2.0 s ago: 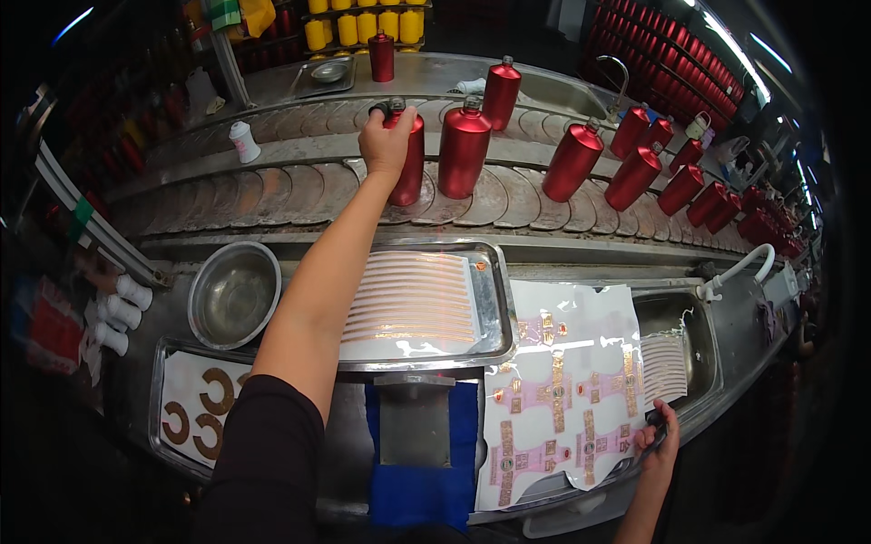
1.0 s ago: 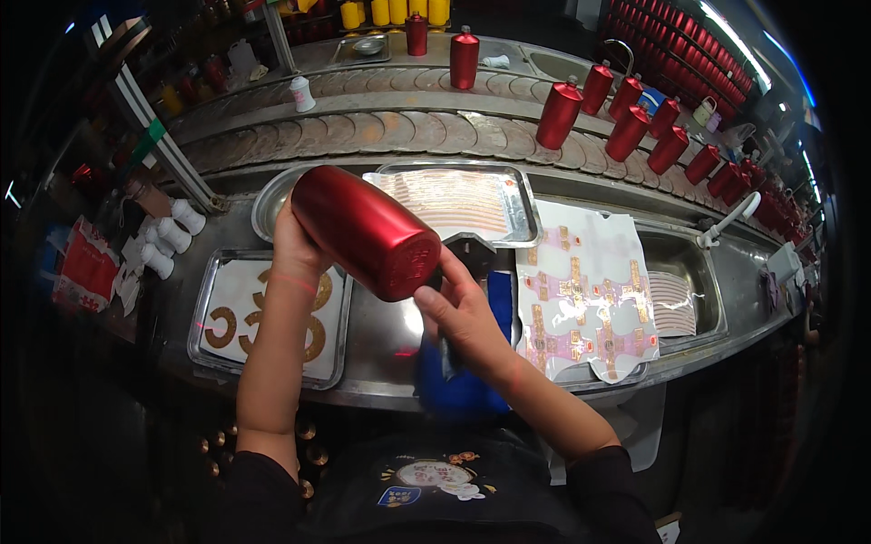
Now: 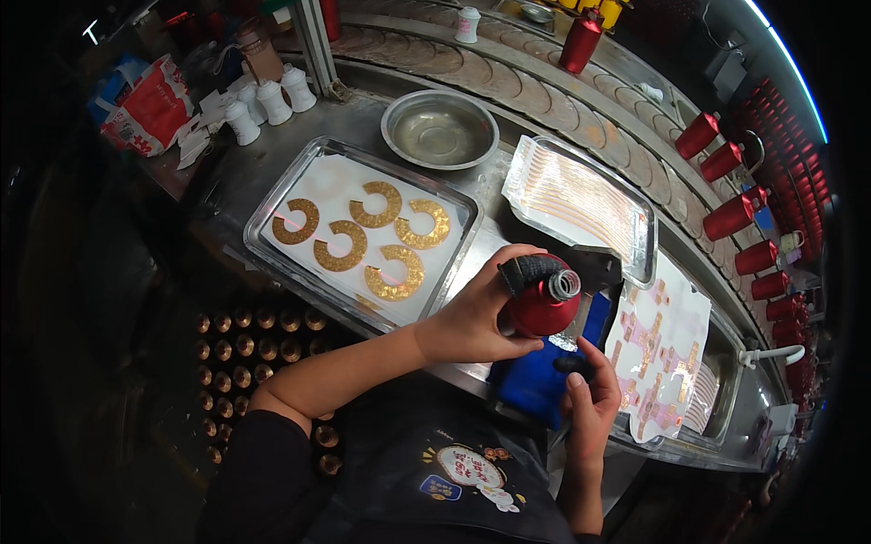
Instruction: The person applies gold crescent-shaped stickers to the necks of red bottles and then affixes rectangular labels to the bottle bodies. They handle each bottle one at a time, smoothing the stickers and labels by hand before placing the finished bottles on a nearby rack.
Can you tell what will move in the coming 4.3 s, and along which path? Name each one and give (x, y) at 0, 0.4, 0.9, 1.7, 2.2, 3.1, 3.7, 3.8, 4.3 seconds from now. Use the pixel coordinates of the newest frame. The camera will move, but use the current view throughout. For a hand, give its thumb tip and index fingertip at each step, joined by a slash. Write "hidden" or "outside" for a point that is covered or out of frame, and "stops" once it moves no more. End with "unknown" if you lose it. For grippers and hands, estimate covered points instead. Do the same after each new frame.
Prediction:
red bottle: (542, 305) (533, 258) stops
gold crescent sticker: (377, 204) (377, 204) (340, 176) (322, 152) (321, 155) (391, 229) (560, 306) (565, 288) (546, 277)
dark plastic scraper: (562, 436) (580, 416) (581, 406) (539, 414) (506, 419) (553, 407) (588, 396) (592, 382) (606, 316)
left hand: (532, 346)/(553, 270) (338, 198)/(317, 171) (316, 175)/(296, 160) (298, 138)/(288, 133) (307, 148)/(291, 138) (373, 194)/(365, 163) (537, 297)/(527, 269) (544, 284)/(532, 264) (516, 249)/(499, 214)
right hand: (572, 378)/(581, 343) (587, 366)/(595, 336) (587, 360)/(593, 334) (494, 362)/(491, 333) (493, 362)/(492, 335) (428, 310)/(415, 287) (589, 327)/(605, 276) (596, 307)/(607, 251) (605, 258)/(605, 210)

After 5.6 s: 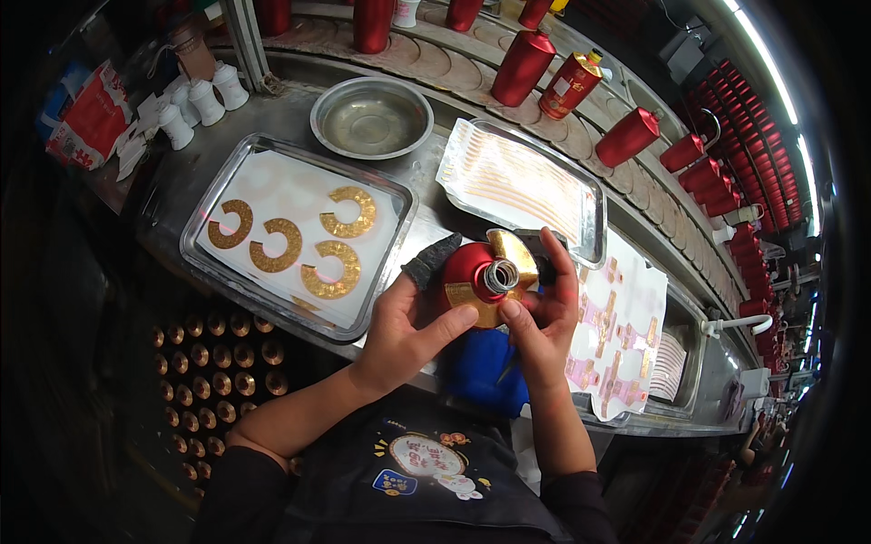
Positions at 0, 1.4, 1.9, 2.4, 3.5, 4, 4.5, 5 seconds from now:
red bottle: (475, 280) (477, 281) (507, 234) (531, 224) (502, 276) (470, 299) (467, 300) (465, 305)
gold crescent sticker: (493, 296) (497, 298) (512, 232) hidden (502, 278) (482, 313) stops
dark plastic scraper: (508, 364) hidden hidden hidden hidden (529, 356) (521, 365) (522, 371)
left hand: (472, 311)/(462, 245) (483, 307)/(472, 246) (513, 278)/(487, 240) (553, 257)/(516, 221) (503, 309)/(485, 250) (487, 357)/(484, 267) (477, 355)/(486, 270) (472, 337)/(483, 266)
right hand: (504, 301)/(543, 232) (514, 293)/(539, 231) (545, 247)/(561, 198) (525, 236)/(545, 186) (528, 268)/(541, 219) (511, 301)/(525, 243) (506, 307)/(524, 249) (508, 313)/(522, 262)

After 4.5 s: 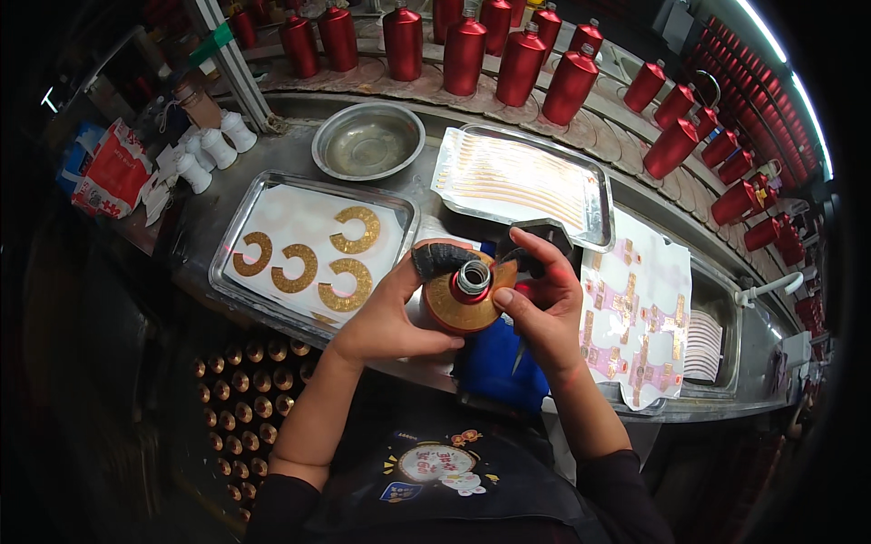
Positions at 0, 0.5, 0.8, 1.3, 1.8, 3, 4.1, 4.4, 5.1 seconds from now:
dark plastic scraper: (519, 358) (520, 365) (509, 372) (504, 366) (511, 369) (513, 351) (524, 288) (505, 317) (482, 310)
left hand: (470, 350)/(471, 258) (460, 326)/(467, 253) (459, 319)/(459, 260) (459, 320)/(463, 271) (459, 321)/(462, 269) (461, 323)/(464, 266) (465, 333)/(462, 254) (468, 338)/(464, 256) (476, 328)/(465, 253)
right hand: (496, 296)/(511, 234) (499, 303)/(511, 249) (480, 316)/(487, 272) (474, 307)/(482, 273) (473, 320)/(478, 276) (481, 312)/(497, 291) (515, 278)/(529, 258) (495, 340)/(495, 328) (486, 330)/(479, 321)

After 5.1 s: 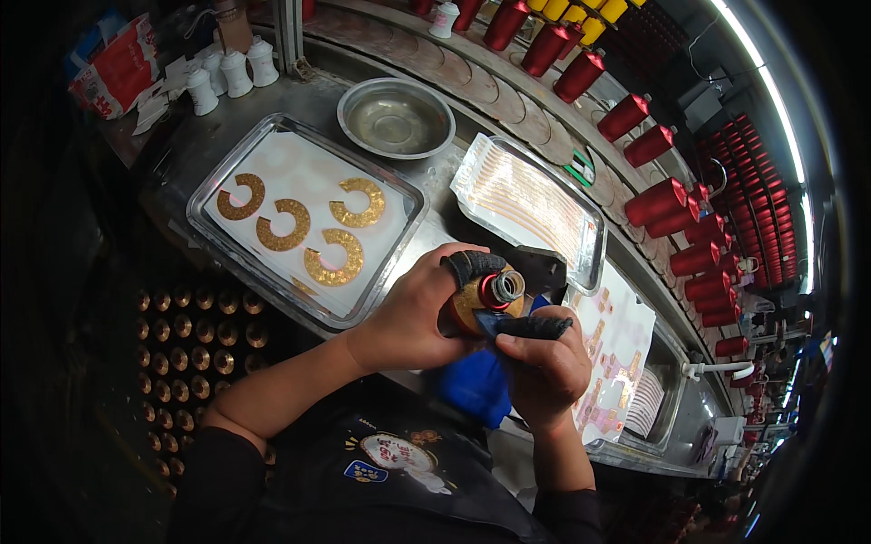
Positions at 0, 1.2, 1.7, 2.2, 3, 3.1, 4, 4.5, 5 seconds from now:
red bottle: (479, 302) (484, 300) (489, 297) (485, 292) (459, 310) (456, 314) (453, 319) (469, 300) (464, 274)
gold crescent sticker: (476, 305) (481, 298) (486, 300) (490, 293) (459, 318) (456, 322) (454, 329) (474, 308) (470, 261)
dark plastic scraper: (498, 326) (500, 329) (498, 328) (486, 323) (529, 290) (523, 274) (511, 250) (461, 380) (502, 377)
left hand: (478, 340)/(493, 265) (486, 349)/(487, 269) (482, 334)/(484, 261) (482, 330)/(477, 268) (453, 359)/(473, 271) (444, 365)/(477, 276) (450, 371)/(467, 279) (477, 350)/(459, 269) (480, 328)/(468, 241)
right hand: (493, 346)/(497, 337) (498, 344)/(506, 337) (496, 343)/(505, 333) (476, 350)/(479, 338) (523, 289)/(533, 274) (514, 278)/(523, 263) (487, 254)/(494, 237) (470, 392)/(471, 379) (515, 378)/(520, 358)

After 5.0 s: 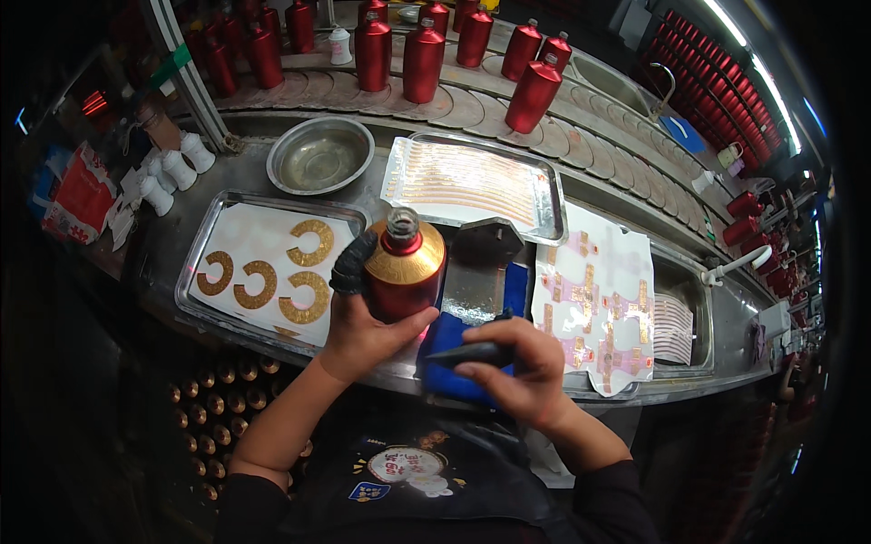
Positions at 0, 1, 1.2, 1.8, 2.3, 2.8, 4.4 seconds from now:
red bottle: (404, 272) (483, 329) (484, 320) (482, 323) (481, 322) (481, 319) (493, 312)
gold crescent sticker: (406, 258) (490, 272) (492, 266) (489, 264) (486, 262) (487, 259) hidden
thin gold strip label: (463, 212) (463, 212) (463, 212) (463, 212) (432, 204) (500, 165) (488, 388)
dark plastic scraper: (463, 356) hidden hidden (535, 388) hidden hidden hidden
left hand: (436, 317)/(391, 242) (513, 331)/(456, 292) (517, 318)/(465, 291) (402, 201)/(366, 195) (393, 191)/(366, 187) (473, 106)/(462, 75) (456, 386)/(444, 380)
right hand: (476, 353)/(474, 334) (507, 348)/(515, 315) (506, 338)/(515, 308) (517, 342)/(524, 309) (484, 358)/(519, 290) (495, 353)/(514, 289) (521, 391)/(529, 396)

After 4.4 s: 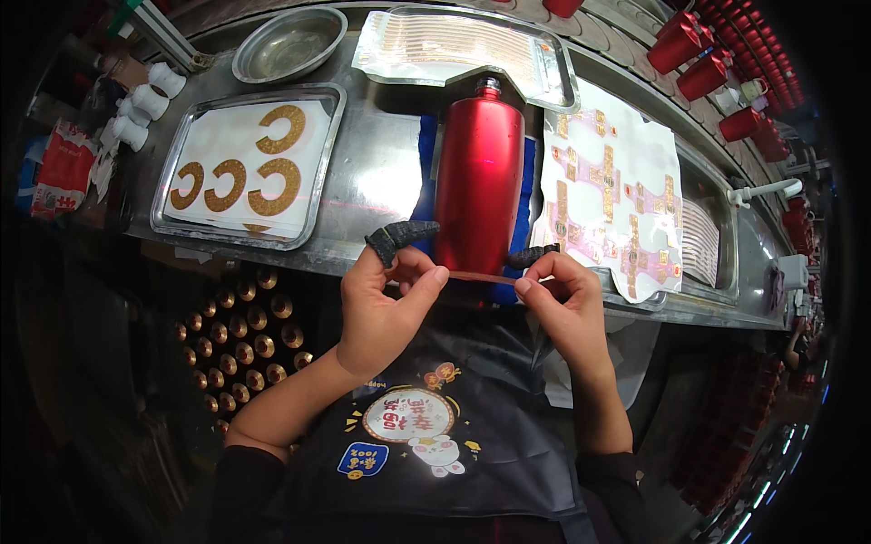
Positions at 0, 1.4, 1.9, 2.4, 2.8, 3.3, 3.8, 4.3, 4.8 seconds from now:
thin gold strip label: (482, 277) (484, 286) (491, 289) (491, 289) (491, 290) (492, 290) (487, 286) (489, 286) (502, 286)
left hand: (439, 272)/(424, 264) (441, 268)/(429, 204) (459, 282)/(432, 207) (461, 282)/(434, 207) (459, 285)/(437, 210) (466, 285)/(437, 209) (435, 292)/(416, 231) (435, 312)/(450, 287) (451, 305)/(471, 291)

